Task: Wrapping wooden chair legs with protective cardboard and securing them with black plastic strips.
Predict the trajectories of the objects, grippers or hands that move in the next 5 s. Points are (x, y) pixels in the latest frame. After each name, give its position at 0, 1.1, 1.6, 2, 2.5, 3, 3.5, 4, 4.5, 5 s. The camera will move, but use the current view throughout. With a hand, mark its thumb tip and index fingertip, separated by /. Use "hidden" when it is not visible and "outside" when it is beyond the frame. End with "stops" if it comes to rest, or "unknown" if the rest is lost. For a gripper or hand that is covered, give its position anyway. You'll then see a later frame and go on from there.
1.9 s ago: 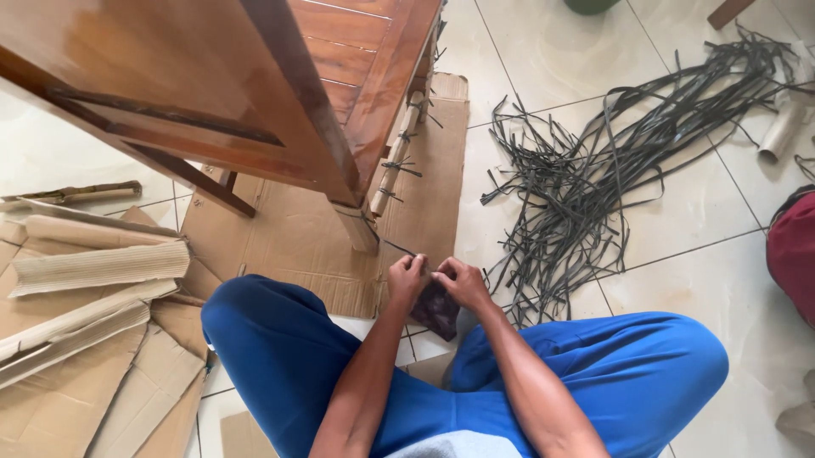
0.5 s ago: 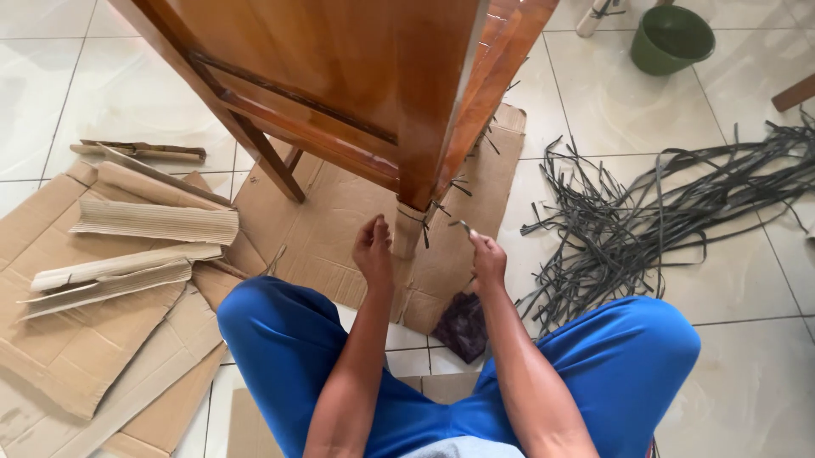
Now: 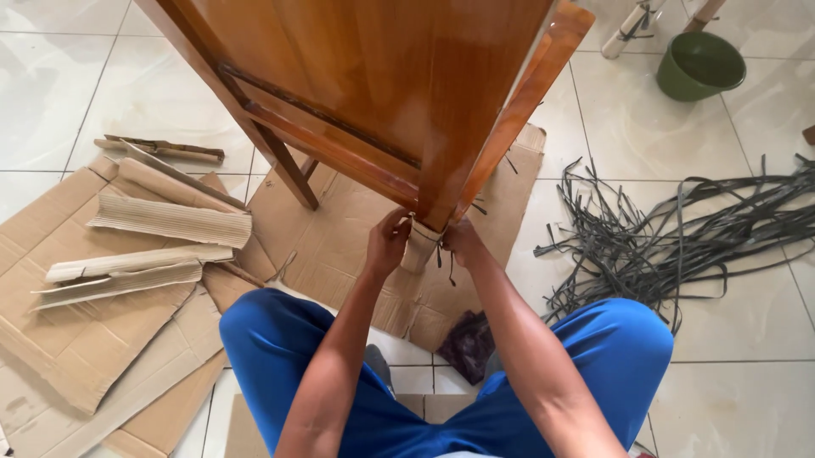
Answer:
black plastic strip: (430, 238) (432, 251) (440, 252) (434, 258) (432, 255) (432, 257) (430, 251) stops
left hand: (407, 223)/(411, 209) (414, 255)/(415, 258) (426, 258)/(426, 261) (426, 258)/(424, 259) (432, 259)/(431, 261) (435, 260)/(434, 261) (437, 267)/(436, 265) (432, 275)/(433, 262) (426, 257)/(424, 259) (427, 251)/(426, 253)
right hand: (439, 214)/(433, 223) (453, 251)/(450, 254) (463, 259)/(459, 263) (439, 265)/(437, 270) (439, 267)/(432, 269) (433, 279)/(430, 282) (428, 255)/(434, 257) (433, 257)/(435, 258) stops

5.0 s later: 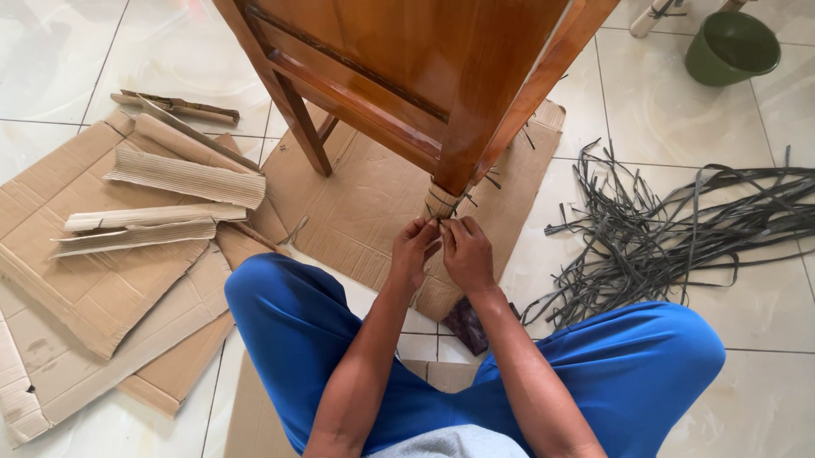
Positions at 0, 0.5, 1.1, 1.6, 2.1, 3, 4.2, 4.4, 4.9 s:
left hand: (435, 222)/(434, 224) (436, 227)/(432, 220) (430, 222)/(431, 218) (429, 233)/(430, 231) (429, 234)/(435, 222) (467, 273)/(467, 268) (505, 323)/(506, 320) stops
right hand: (443, 229)/(442, 226) (446, 227)/(439, 222) (457, 223)/(456, 219) (459, 213)/(462, 211) (458, 212)/(456, 206) (488, 260)/(489, 256) (522, 336)/(524, 328) (524, 333)/(531, 329) (537, 333)/(536, 328)

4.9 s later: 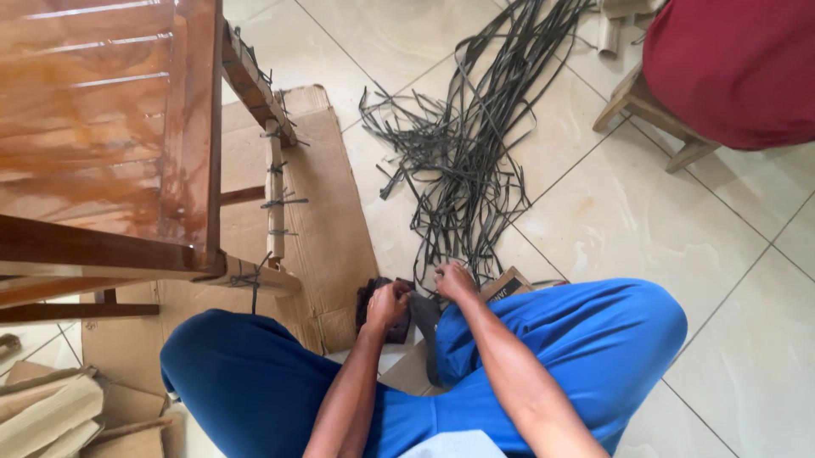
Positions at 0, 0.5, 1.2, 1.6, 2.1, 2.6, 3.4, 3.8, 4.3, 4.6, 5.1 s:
black plastic strip: hidden hidden hidden (455, 218) (382, 251) (346, 273) (294, 313) (290, 277) (288, 294) (296, 285) (287, 291)
left hand: (408, 297)/(409, 292) (414, 294)/(414, 287) (416, 297)/(412, 282) (410, 279)/(410, 271) (385, 257)/(383, 256) (293, 263)/(294, 266) (263, 315)/(265, 314) (238, 328)/(226, 327) (257, 312)/(246, 316) (247, 313)/(181, 295) (257, 307)/(229, 295)
right hand: (438, 278)/(437, 273) (449, 275)/(456, 270) (479, 224)/(481, 217) (453, 223)/(451, 215) (393, 272)/(392, 266) (372, 261)/(376, 265) (300, 305)/(304, 306) (300, 269)/(299, 266) (257, 268)/(255, 266) (266, 279)/(247, 278) (262, 279)/(255, 283)

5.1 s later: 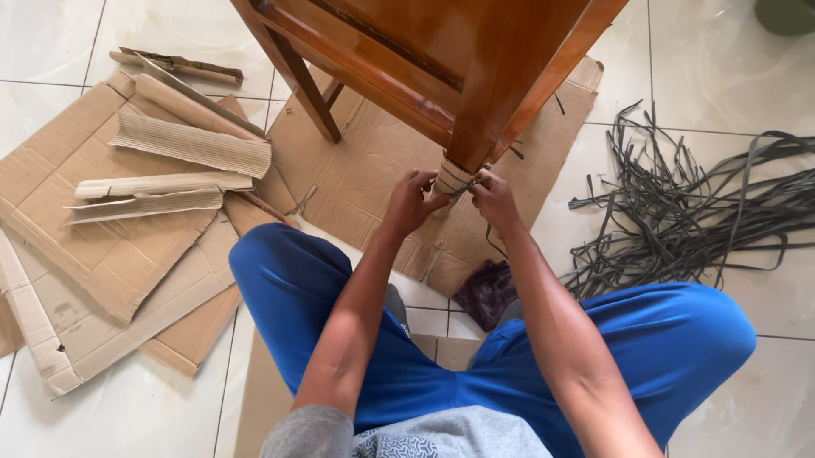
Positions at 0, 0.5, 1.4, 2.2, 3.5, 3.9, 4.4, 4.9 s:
black plastic strip: (481, 210) (449, 201) (455, 222) (452, 218) (445, 215) (448, 213) (447, 212) (448, 201)
left hand: (452, 202)/(442, 175) (453, 199)/(429, 196) (460, 217)/(457, 217) (451, 231)/(450, 216) (439, 211)/(444, 212) (446, 224)/(445, 215) (442, 222)/(442, 219) (432, 213)/(431, 213)
right hand: (471, 184)/(465, 183) (468, 203)/(466, 194) (456, 219)/(452, 216) (459, 219)/(459, 215) (453, 218)/(450, 220) (452, 219)/(450, 214) (459, 221)/(453, 211) (470, 201)/(466, 196)

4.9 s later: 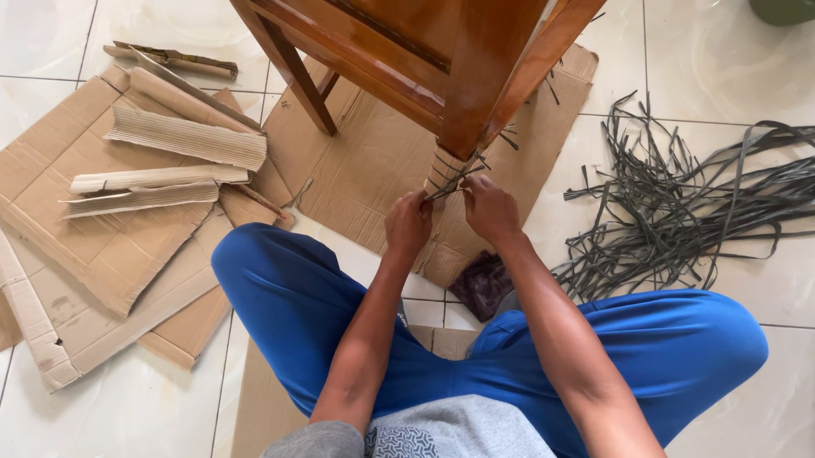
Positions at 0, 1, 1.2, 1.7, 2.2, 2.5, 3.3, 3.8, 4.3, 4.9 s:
right hand: (467, 192)/(463, 187) (463, 204)/(457, 197) (464, 199)/(459, 194) (445, 205)/(440, 192) (439, 203)/(436, 196) (437, 205)/(438, 198) (438, 206)/(439, 203) (444, 201)/(449, 199) (444, 208)/(442, 198) (441, 210)/(443, 203)

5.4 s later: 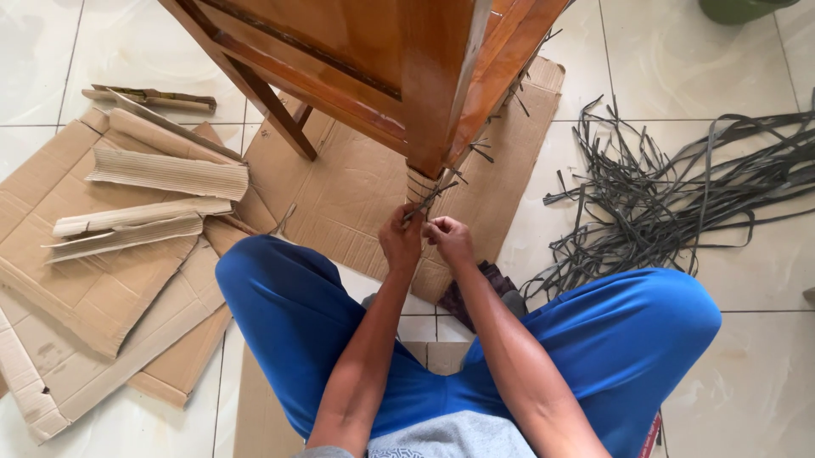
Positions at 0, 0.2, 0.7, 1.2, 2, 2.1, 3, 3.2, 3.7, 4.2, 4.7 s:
black plastic strip: hidden hidden hidden hidden hidden hidden (555, 285) (533, 260) (522, 231) (496, 218) (449, 202)
left hand: (421, 213)/(420, 209) (421, 214)/(420, 209) (429, 225)/(425, 225) (492, 272)/(490, 269) (518, 302)/(517, 300) (518, 302)/(517, 300) (524, 286)/(521, 286) (513, 261)/(518, 270) (500, 253)/(498, 249) (465, 265)/(466, 260) (403, 218)/(401, 208)
right hand: (427, 227)/(427, 226) (423, 230)/(425, 227) (441, 264)/(440, 259) (493, 277)/(489, 273) (541, 308)/(542, 306) (546, 309)/(548, 308) (552, 294)/(562, 276) (526, 284)/(526, 268) (514, 265)/(512, 264) (497, 223)/(489, 220) (449, 215)/(451, 210)

